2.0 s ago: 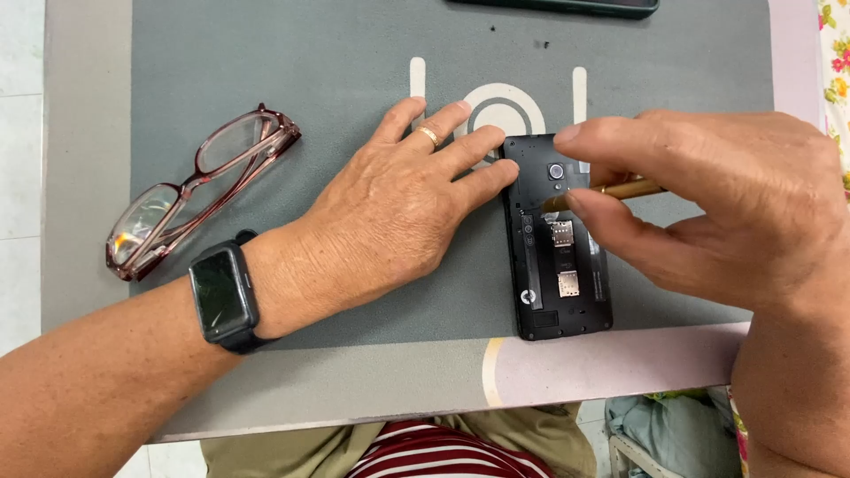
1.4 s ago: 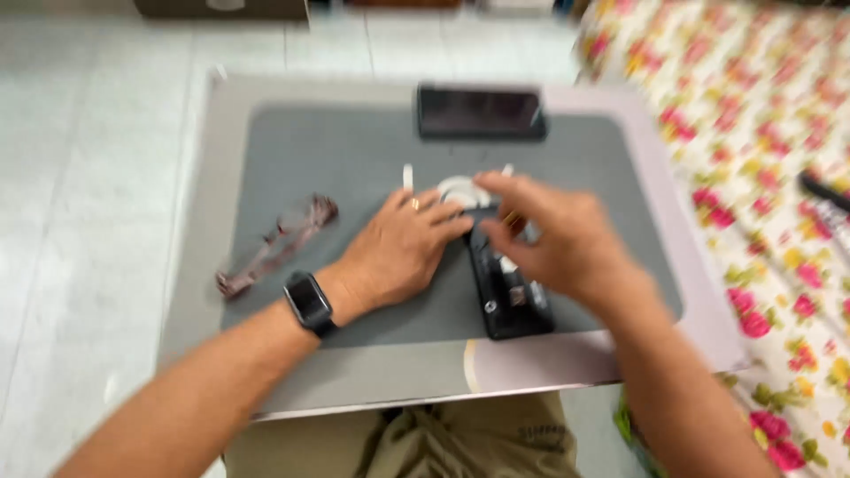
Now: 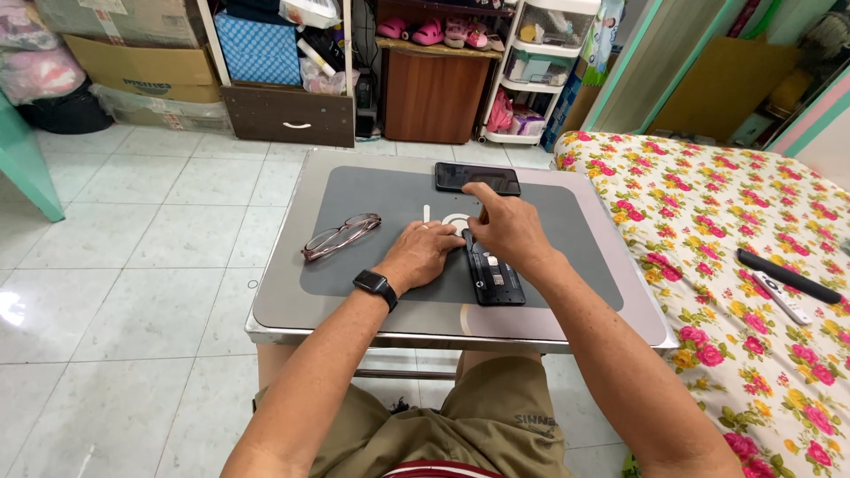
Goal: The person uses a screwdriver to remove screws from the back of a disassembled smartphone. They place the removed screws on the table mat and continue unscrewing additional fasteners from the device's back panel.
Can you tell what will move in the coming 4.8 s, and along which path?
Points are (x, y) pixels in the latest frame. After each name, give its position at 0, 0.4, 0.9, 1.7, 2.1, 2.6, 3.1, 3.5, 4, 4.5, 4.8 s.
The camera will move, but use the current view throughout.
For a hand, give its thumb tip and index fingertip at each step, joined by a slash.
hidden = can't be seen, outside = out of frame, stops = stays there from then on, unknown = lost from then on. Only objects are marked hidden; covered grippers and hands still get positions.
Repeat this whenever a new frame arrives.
right hand: (474, 219)/(463, 186) (476, 224)/(469, 187) (486, 220)/(473, 187) (492, 222)/(479, 192) stops

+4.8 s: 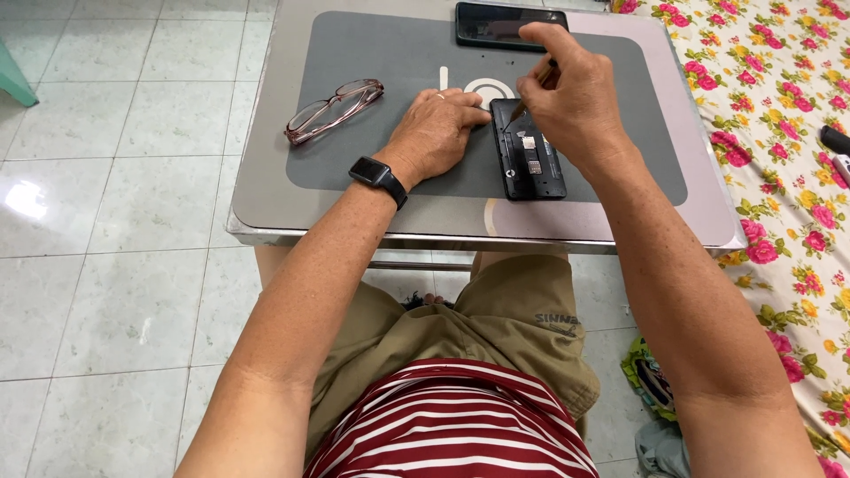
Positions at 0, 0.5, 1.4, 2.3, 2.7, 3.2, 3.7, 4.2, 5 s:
gold precision screwdriver: (541, 82) (541, 82) (533, 43) (532, 50) (574, 41) (578, 33) stops
left hand: (468, 118)/(490, 127) (467, 117)/(491, 127) (448, 74)/(444, 78) (482, 62)/(480, 77) (481, 57)/(473, 73) (477, 60)/(478, 74) (480, 61)/(474, 75) (473, 61)/(465, 76) (481, 54)/(479, 74)
right hand: (528, 81)/(517, 38) (532, 75)/(525, 33) (543, 23)/(551, 2) (542, 30)/(548, 20) (582, 26)/(589, 25) (583, 24)/(601, 23) (586, 22)/(604, 10) (590, 22)/(603, 8) (590, 19)/(599, 15)

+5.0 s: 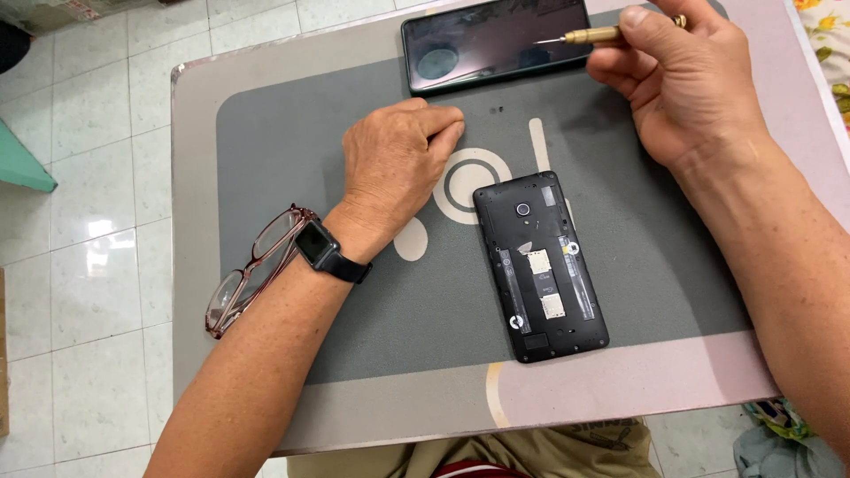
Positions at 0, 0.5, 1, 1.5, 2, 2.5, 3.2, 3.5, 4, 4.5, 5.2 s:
gold precision screwdriver: (611, 33) (617, 30) (633, 65) (649, 102) (698, 154) (654, 186) (630, 150) (627, 147) (626, 148) (627, 146) (573, 148)
left hand: (448, 118)/(453, 148) (429, 136)/(443, 134) (430, 189)/(428, 200) (422, 213)/(487, 197) (431, 215)/(488, 206) (435, 218)/(488, 210) (437, 220)/(486, 212) (440, 220)/(486, 212) (440, 224)/(490, 213) (442, 222)/(491, 214) (439, 216)/(488, 211)
right hand: (623, 16)/outside (624, 13)/(650, 14) (653, 54)/(676, 45) (651, 66)/(676, 86) (687, 94)/(741, 78) (618, 150)/(650, 175) (615, 119)/(651, 100) (608, 121)/(642, 94) (610, 119)/(635, 99) (610, 117)/(630, 97) (582, 125)/(551, 99)

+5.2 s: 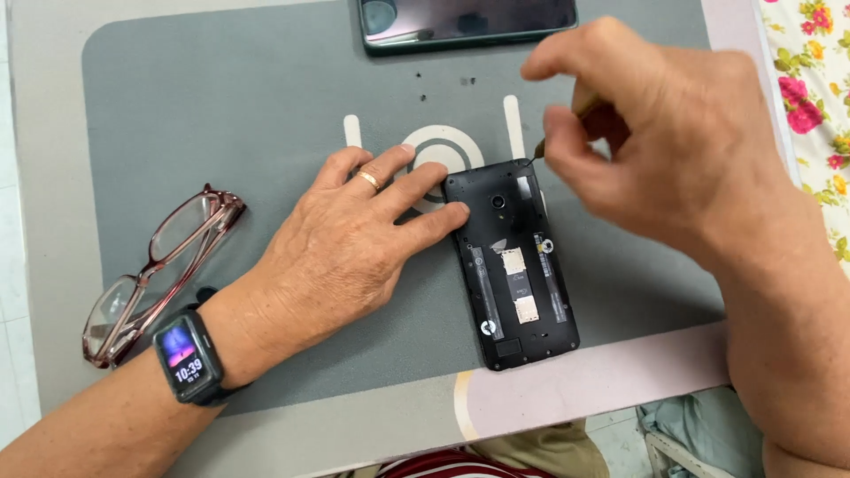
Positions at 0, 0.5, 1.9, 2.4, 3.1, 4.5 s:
gold precision screwdriver: (558, 138) (559, 147) (527, 146) (526, 150) (525, 160) (529, 172)
left hand: (398, 210)/(457, 207) (389, 227)/(460, 217) (546, 401)/(511, 304) (545, 403)/(511, 304) (537, 396)/(509, 301) (567, 443)/(522, 314)
right hand: (569, 112)/(539, 77) (551, 90)/(565, 57) (545, 95)/(525, 25) (535, 98)/(522, 37) (541, 99)/(532, 44) (548, 99)/(531, 57)

